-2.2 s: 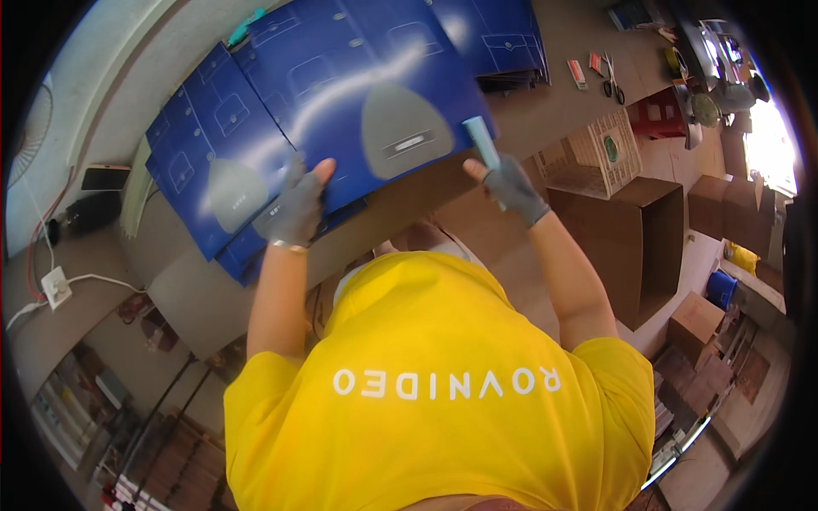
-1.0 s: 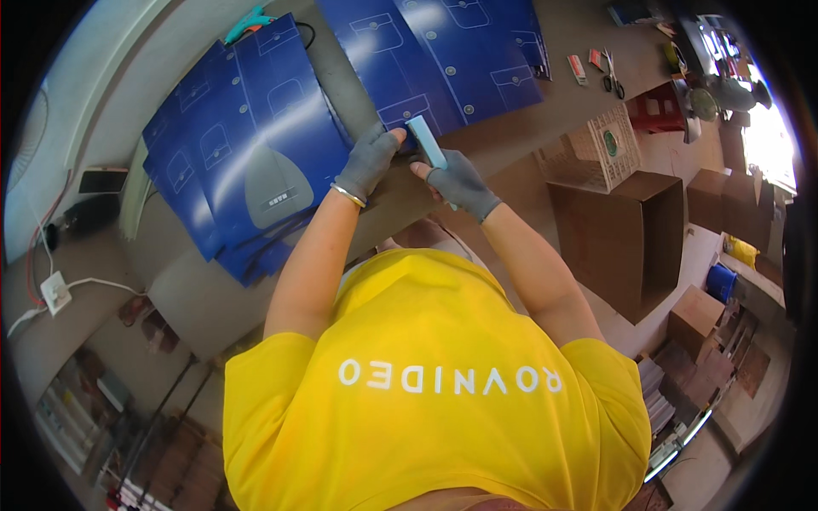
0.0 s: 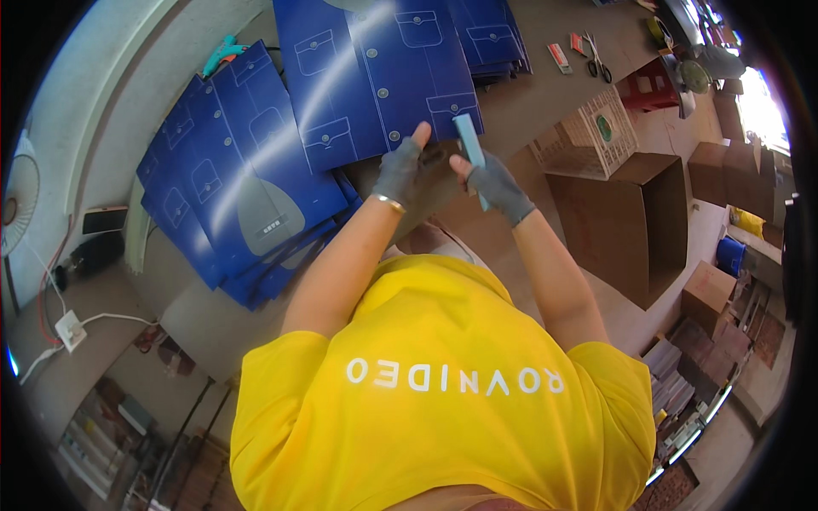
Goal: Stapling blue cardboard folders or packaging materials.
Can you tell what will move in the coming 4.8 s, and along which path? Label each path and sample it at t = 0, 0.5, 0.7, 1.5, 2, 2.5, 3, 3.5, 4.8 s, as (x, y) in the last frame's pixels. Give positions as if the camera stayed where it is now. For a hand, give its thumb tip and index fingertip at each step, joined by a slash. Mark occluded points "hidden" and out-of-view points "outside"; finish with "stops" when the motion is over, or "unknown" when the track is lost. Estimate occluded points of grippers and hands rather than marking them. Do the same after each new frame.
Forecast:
light blue stapler: (470, 144) (527, 167) (536, 164) (537, 174) (473, 179) (463, 199) (446, 186) (435, 173) (474, 161)
blue jacket-print cardboard folder: (377, 74) (406, 48) (449, 69) (452, 29) (462, 52) (444, 70) (421, 67) (425, 70) (214, 169)
left hand: (419, 126)/(423, 123) (311, 103)/(277, 100) (398, 142)/(327, 114) (407, 111)/(391, 132) (416, 141)/(425, 149) (406, 131)/(408, 122) (385, 129)/(388, 128) (398, 136)/(396, 128) (343, 77)/(305, 76)
right hand: (454, 158)/(465, 168) (514, 181)/(515, 181) (525, 176)/(525, 176) (527, 200)/(512, 180) (466, 198)/(461, 187) (455, 216)/(450, 213) (436, 207)/(435, 200) (427, 194)/(434, 196) (459, 180)/(463, 180)

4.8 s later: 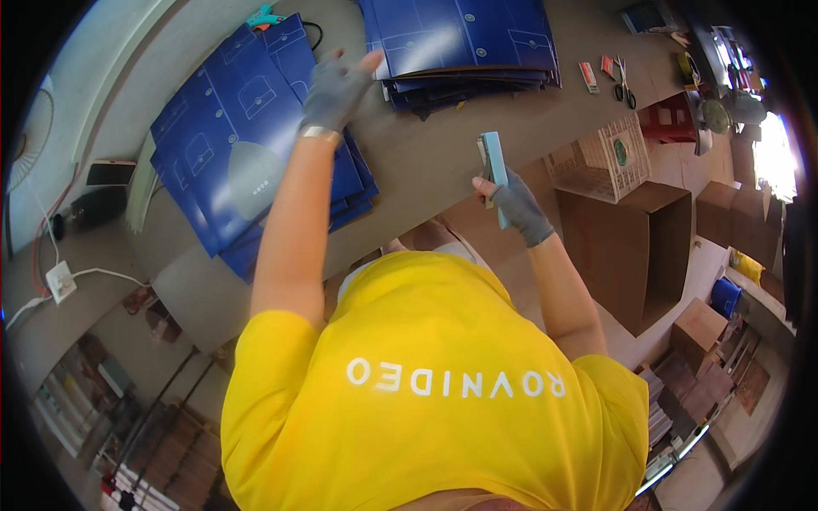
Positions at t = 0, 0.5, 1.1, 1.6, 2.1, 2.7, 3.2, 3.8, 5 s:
light blue stapler: (493, 164) (463, 179) (452, 184) (446, 175) (486, 161) (525, 172) (525, 171) (516, 161) (467, 179)
blue jacket-print cardboard folder: (463, 28) (469, 30) (445, 59) (461, 76) (453, 75) (446, 68) (444, 76) (448, 74) (456, 74)
left hand: (376, 61)/(337, 56) (385, 62)/(354, 65) (389, 112)/(395, 121) (411, 148)/(420, 143) (396, 138)/(404, 134) (403, 143)/(410, 145) (490, 135)/(495, 141) (488, 142)/(489, 154) (432, 154)/(438, 146)
right hand: (476, 180)/(479, 180) (450, 196)/(452, 187) (439, 204)/(440, 190) (429, 192)/(431, 193) (469, 175)/(475, 175) (508, 181)/(506, 179) (509, 178)/(506, 181) (495, 171)/(495, 176) (457, 200)/(464, 199)

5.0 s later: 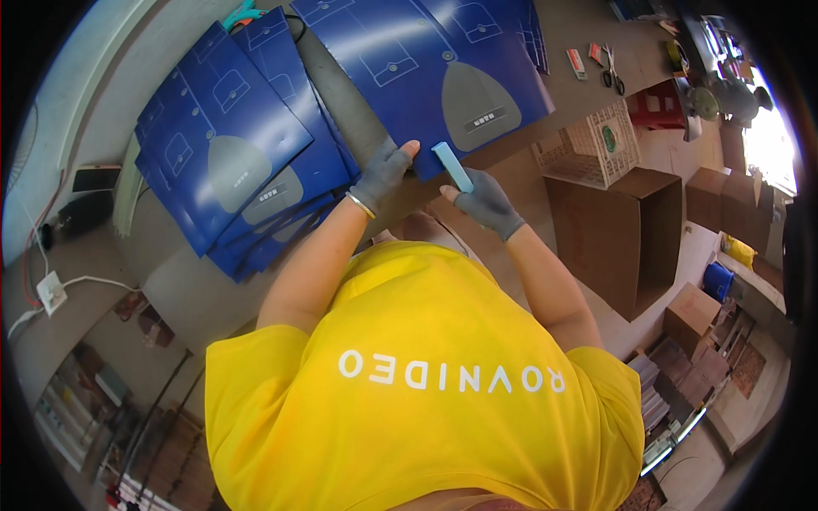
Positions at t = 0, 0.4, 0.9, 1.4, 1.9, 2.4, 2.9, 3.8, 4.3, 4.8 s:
light blue stapler: (452, 167) (491, 146) (502, 142) (476, 158) (452, 170) (429, 164) (482, 143) (512, 191) (508, 166) (451, 163)
blue jacket-print cardboard folder: (437, 61) (433, 60) (407, 61) (220, 126) stops
blue jacket-print cardboard folder: hidden hidden hidden (440, 19) (414, 27) (431, 61) (420, 59) (400, 49) (431, 35) (438, 57)
left hand: (415, 143)/(421, 135) (400, 133)/(401, 126) (368, 140)/(358, 121) (262, 120)/(251, 110) (351, 70)/(348, 80) (395, 144)/(406, 140) (368, 128)/(370, 119) (367, 109)/(365, 104) (439, 111)/(437, 115) (418, 136)/(421, 128)
right hand: (444, 189)/(450, 188) (472, 160)/(475, 163) (484, 155)/(497, 167) (458, 176)/(464, 174) (439, 190)/(441, 181) (416, 183)/(416, 181) (461, 152)/(462, 150) (502, 212)/(497, 205) (500, 180)/(502, 176) (443, 185)/(449, 188)

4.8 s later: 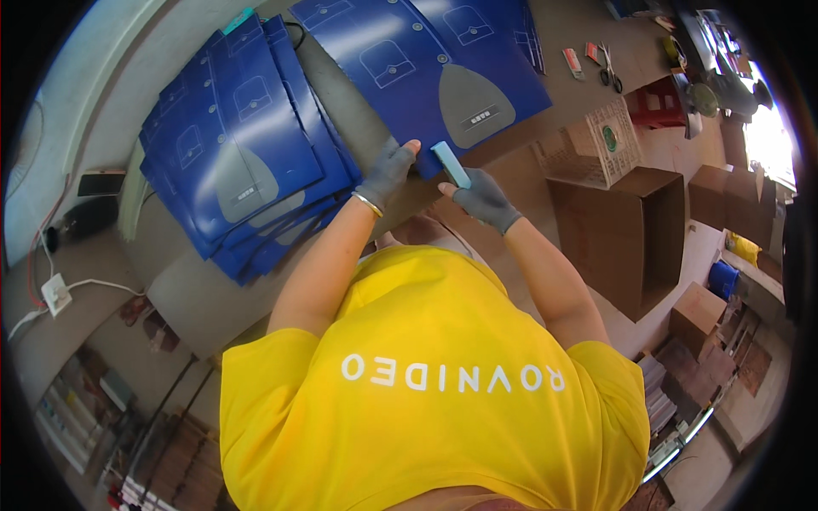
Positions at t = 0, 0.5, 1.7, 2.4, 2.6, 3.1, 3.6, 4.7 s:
light blue stapler: (451, 166) (510, 139) (443, 156) (426, 159) (501, 137) (483, 137) (521, 188) (445, 161)
blue jacket-print cardboard folder: (435, 61) (414, 63) (229, 138) stops
blue jacket-print cardboard folder: hidden hidden (434, 39) (423, 59) (412, 61) (401, 62) (401, 33) (423, 61)
left hand: (417, 140)/(421, 132) (372, 134)/(368, 122) (383, 92)/(380, 111) (399, 146)/(412, 151) (364, 133)/(371, 128) (398, 141)/(402, 147) (320, 85)/(312, 81) (419, 139)/(424, 142)
right hand: (444, 188)/(450, 191) (492, 148)/(499, 156) (432, 180)/(431, 171) (421, 181)/(422, 174) (480, 144)/(485, 149) (460, 147)/(467, 158) (506, 207)/(504, 202) (436, 184)/(442, 188)

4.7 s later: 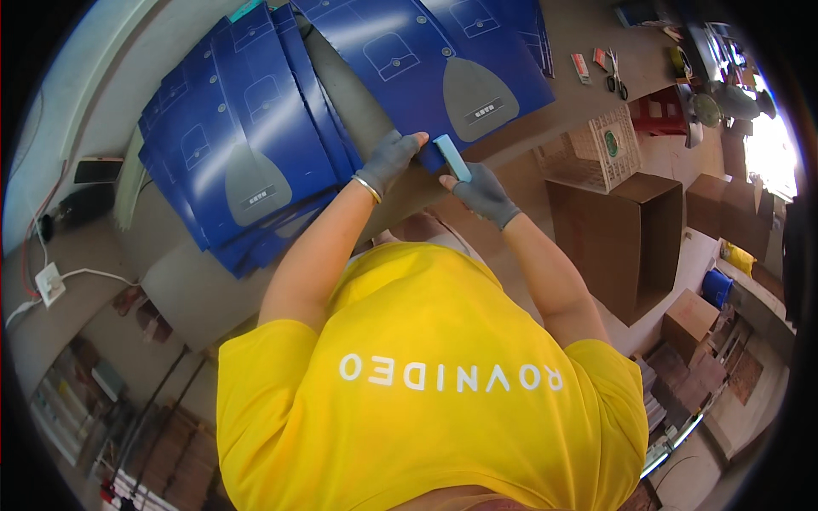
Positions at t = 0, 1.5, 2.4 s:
light blue stapler: (452, 158) (481, 168) (449, 163)
blue jacket-print cardboard folder: (437, 57) (241, 111) (241, 111)
blue jacket-print cardboard folder: hidden (457, 19) (450, 61)
left hand: (428, 135)/(432, 139) (391, 41)/(367, 50) (415, 152)/(425, 161)
right hand: (443, 181)/(448, 185) (463, 186)/(465, 181) (435, 184)/(432, 175)

